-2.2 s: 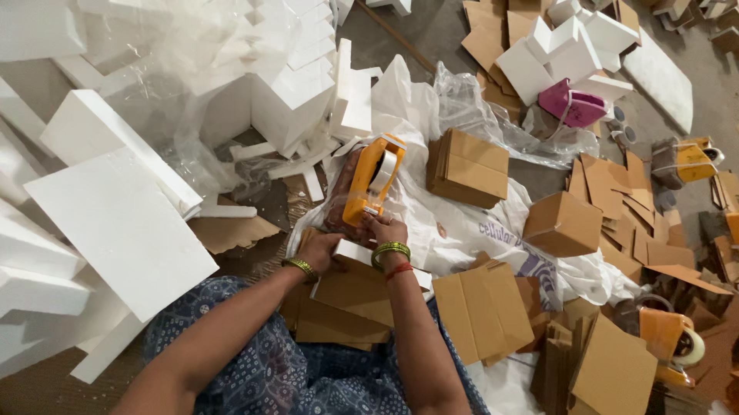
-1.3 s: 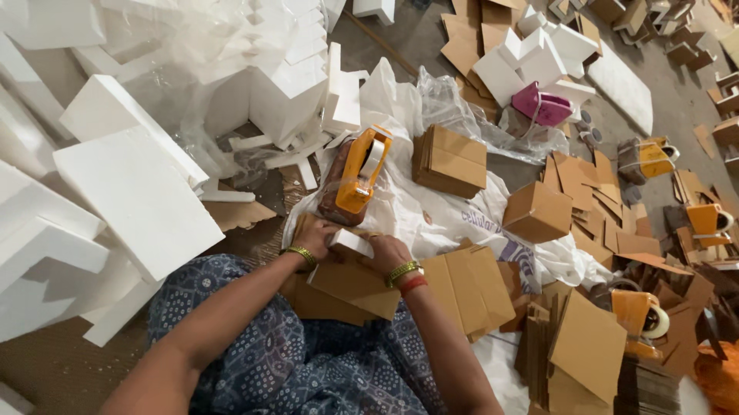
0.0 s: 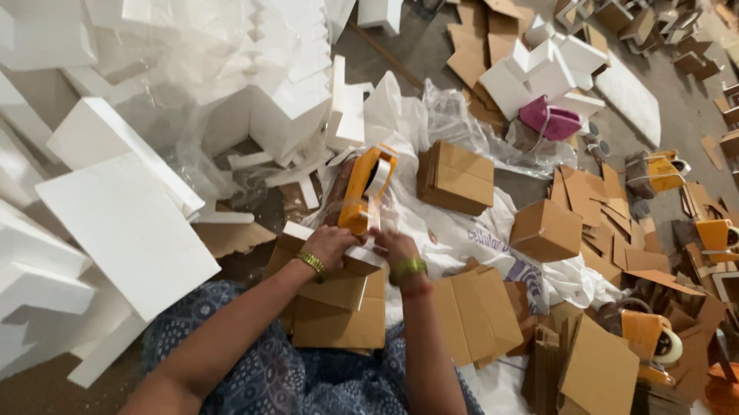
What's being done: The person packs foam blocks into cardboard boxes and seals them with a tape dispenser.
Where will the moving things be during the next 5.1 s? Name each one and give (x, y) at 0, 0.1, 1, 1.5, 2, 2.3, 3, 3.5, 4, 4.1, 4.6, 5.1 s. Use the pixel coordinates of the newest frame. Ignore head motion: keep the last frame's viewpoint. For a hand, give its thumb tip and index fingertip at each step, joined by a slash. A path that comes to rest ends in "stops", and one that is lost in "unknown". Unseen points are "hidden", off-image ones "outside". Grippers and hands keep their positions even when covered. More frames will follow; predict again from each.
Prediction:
white foam corner block with cardboard lining: (331, 267) (330, 264) (328, 269) (330, 269) (349, 276) (364, 275) (376, 279) (365, 277) (364, 274) (364, 273) (355, 314) hidden
left hand: (345, 260)/(358, 245) (343, 258)/(356, 244) (337, 249)/(348, 247) (339, 254)/(349, 251) (319, 249)/(330, 235) (351, 260)/(350, 239) (352, 267)/(358, 245) (347, 264)/(350, 243) (343, 244)/(344, 231) (345, 264)/(349, 235) (314, 288)/(341, 266) (276, 234)/(284, 219)
right hand: (376, 232)/(373, 239) (375, 265)/(372, 268) (369, 220)/(364, 226) (353, 252)/(349, 251) (378, 281)/(382, 260) (368, 193)/(370, 206) (350, 268)/(351, 268) (367, 219)/(363, 226) (352, 230)/(364, 230) (346, 236)/(360, 233) (384, 322)/(385, 295) (721, 186)/outside

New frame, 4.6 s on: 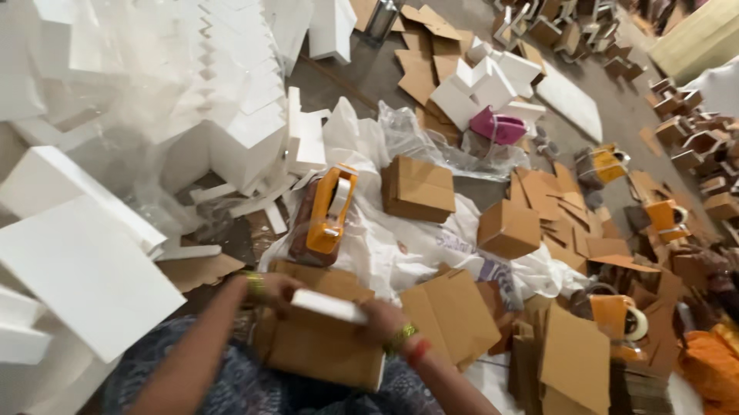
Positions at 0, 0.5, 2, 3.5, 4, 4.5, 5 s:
white L-shaped foam block: (87, 277) (87, 277) (531, 279) (370, 292) (302, 310) (317, 308) (311, 306)
large creased cardboard sheet: (318, 282) (318, 282) (318, 282) (302, 295) (317, 273) (342, 277) (340, 276)
left hand: (284, 309)/(309, 284) (238, 259)/(245, 243) outside/(289, 409) (307, 246)/(314, 245) (317, 312)/(325, 280) (320, 294)/(336, 276) (319, 292)/(335, 271)
right hand: (355, 332)/(354, 305) (606, 153)/(641, 122) (544, 326)/(573, 320) (409, 307)/(425, 292) (336, 298)/(341, 271) (438, 337)/(466, 316) (446, 324)/(468, 311)

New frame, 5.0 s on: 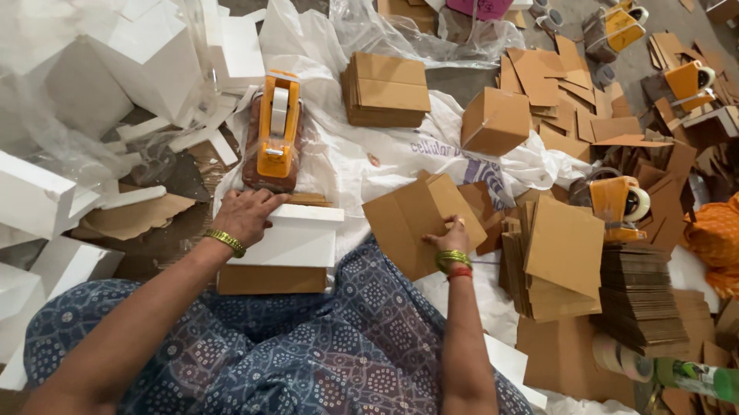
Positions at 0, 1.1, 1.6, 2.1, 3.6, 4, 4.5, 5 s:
white L-shaped foam block: (289, 234) (290, 215) (286, 217) (281, 217) (246, 202) (248, 201) (240, 204) (240, 205)
small creased cardboard sheet: (423, 225) (290, 244) (288, 244) (292, 245) (270, 235) (266, 234) (262, 236) (262, 238)
left hand: (270, 222)/(284, 197) (261, 210)/(270, 200) (263, 227)/(269, 206) (264, 220)/(271, 204) (257, 205)/(265, 190) (258, 198)/(264, 193) (249, 197)/(261, 193) (250, 198)/(255, 193)
right hand: (423, 236)/(447, 220) (352, 191)/(367, 177) (329, 198)/(325, 186) (323, 201)/(321, 186) (287, 146)/(287, 151) (291, 221)/(292, 225) (314, 180)/(314, 179) (285, 171)/(287, 175)

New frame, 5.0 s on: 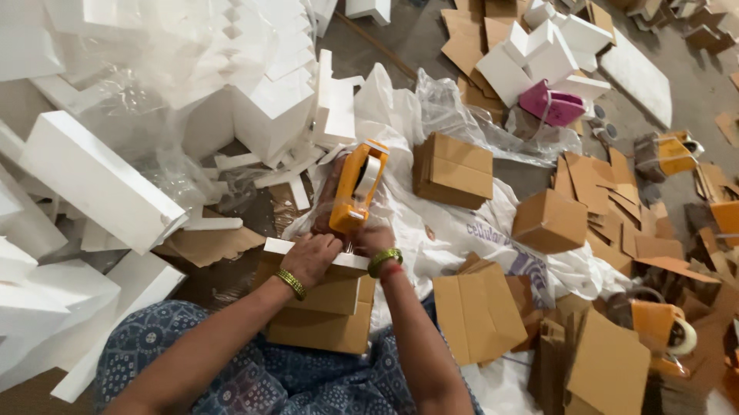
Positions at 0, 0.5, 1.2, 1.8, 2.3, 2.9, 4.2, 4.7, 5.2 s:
white L-shaped foam block: (318, 261) (336, 263) (357, 266) (369, 270) (363, 269) (366, 265) (311, 251) stops
small creased cardboard sheet: (321, 293) (336, 295) (351, 295) (360, 298) (352, 297) (352, 293) (313, 283) stops
left hand: (327, 256)/(334, 252) (354, 261)/(358, 260) (340, 271)/(343, 247) (337, 272)/(347, 250) (336, 269)/(336, 255) (337, 266)/(331, 240) (329, 261)/(340, 245) stops
right hand: (352, 231)/(352, 234) (364, 268)/(368, 257) (362, 207)/(365, 214) (341, 273)/(337, 271) (358, 223)/(354, 229) (359, 247)/(355, 243) (376, 217)/(378, 215) (359, 273)/(357, 263) (347, 270)/(343, 273)

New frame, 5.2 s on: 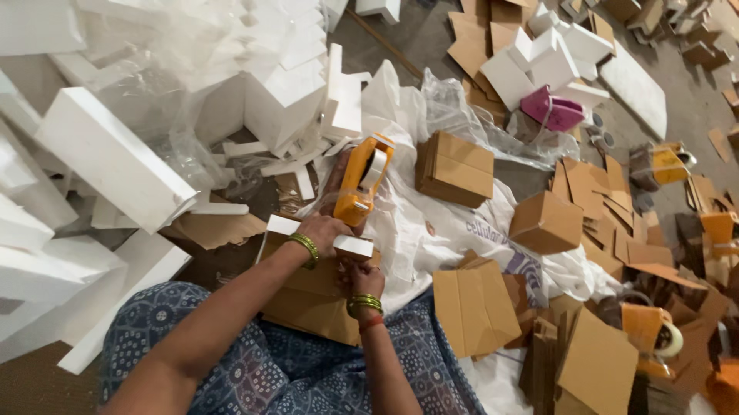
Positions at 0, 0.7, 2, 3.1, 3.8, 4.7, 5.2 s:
white L-shaped foam block: (321, 241) (322, 243) (318, 251) (360, 249) (376, 255) (363, 253) (367, 254)
small creased cardboard sheet: (318, 274) (323, 276) (320, 285) (346, 275) (367, 282) (352, 283) (347, 282)
left hand: (336, 250)/(349, 237) (330, 252)/(341, 236) (323, 256)/(338, 244) (329, 242)/(334, 225) (342, 254)/(355, 234) (342, 258)/(343, 237) (338, 243)/(344, 231)
right hand: (350, 261)/(346, 264) (365, 217)/(360, 221) (360, 216)/(358, 223) (383, 213)/(387, 215) (344, 263)/(344, 266) (362, 212)/(360, 216) (361, 214)/(359, 219)

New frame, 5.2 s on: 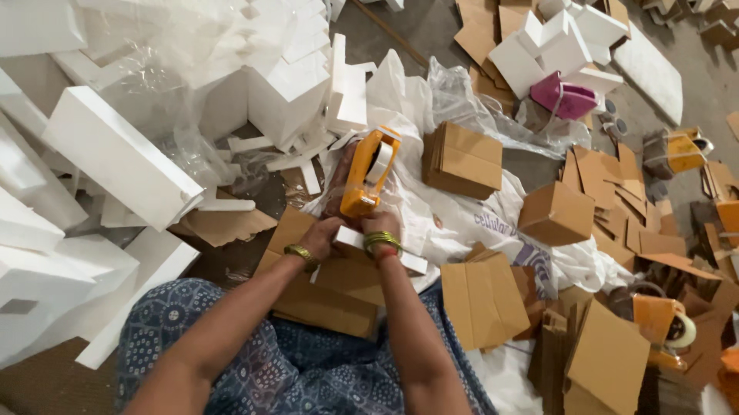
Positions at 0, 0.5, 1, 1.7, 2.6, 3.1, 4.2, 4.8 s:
white L-shaped foam block: (372, 250) (369, 245) (353, 351) hidden hidden hidden hidden hidden
white L-shaped foam block: (124, 158) (124, 158) (124, 158) (124, 158) (490, 302) (448, 297) (353, 277) (340, 275)
small creased cardboard sheet: (352, 278) (369, 272) (362, 393) hidden hidden hidden hidden hidden
small creased cardboard sheet: (485, 301) (485, 301) (485, 301) (485, 301) (485, 301) (485, 301) (493, 299) (450, 288)
large creased cardboard sheet: (321, 300) (321, 300) (321, 300) (321, 300) (332, 283) (325, 273) (364, 244) (358, 244)
left hand: (342, 240)/(348, 227) (348, 258)/(351, 232) (290, 258)/(304, 221) (291, 216)/(305, 202) (343, 281)/(371, 261) (302, 255)/(321, 223) (336, 267)/(346, 252) (331, 268)/(342, 247)
right hand: (365, 209)/(364, 215) (375, 220)/(378, 221) (414, 323)/(414, 293) (391, 350)/(384, 314) (489, 314)/(515, 312) (462, 311)/(485, 291) (453, 266)/(481, 258) (478, 299)/(476, 296)

